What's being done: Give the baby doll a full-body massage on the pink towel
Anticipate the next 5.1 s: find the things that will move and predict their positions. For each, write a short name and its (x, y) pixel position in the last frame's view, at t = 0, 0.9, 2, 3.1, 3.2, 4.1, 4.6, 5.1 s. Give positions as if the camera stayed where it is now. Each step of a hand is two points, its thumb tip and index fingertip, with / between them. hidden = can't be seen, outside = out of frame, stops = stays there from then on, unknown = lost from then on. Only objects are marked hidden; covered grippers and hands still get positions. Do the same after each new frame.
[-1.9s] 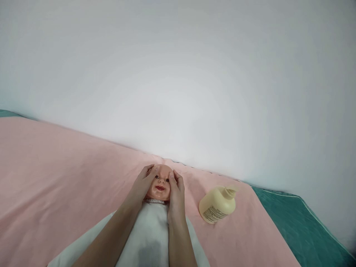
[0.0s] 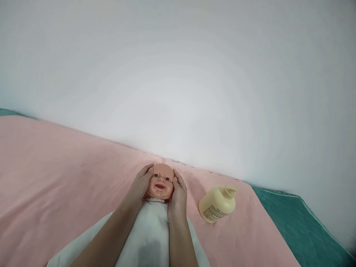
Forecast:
left hand: (154, 166)/(155, 164) (157, 167)/(156, 164) (156, 170)/(157, 170) (153, 184)/(148, 168) stops
right hand: (174, 175)/(173, 169) (172, 174)/(173, 170) (178, 177)/(174, 170) (172, 188)/(176, 176) (174, 188)/(176, 177) (171, 190)/(177, 177) (167, 190)/(177, 177) (170, 190)/(176, 178)

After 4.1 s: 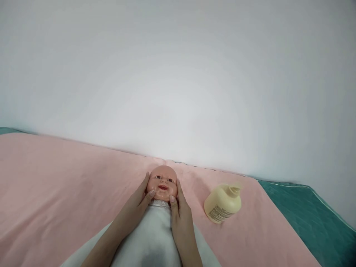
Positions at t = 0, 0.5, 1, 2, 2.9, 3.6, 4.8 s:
left hand: (153, 188)/(147, 172) (155, 188)/(148, 173) (154, 188)/(148, 172) (156, 191)/(148, 172) (158, 193)/(149, 172) (150, 183)/(149, 172) (150, 183)/(148, 172)

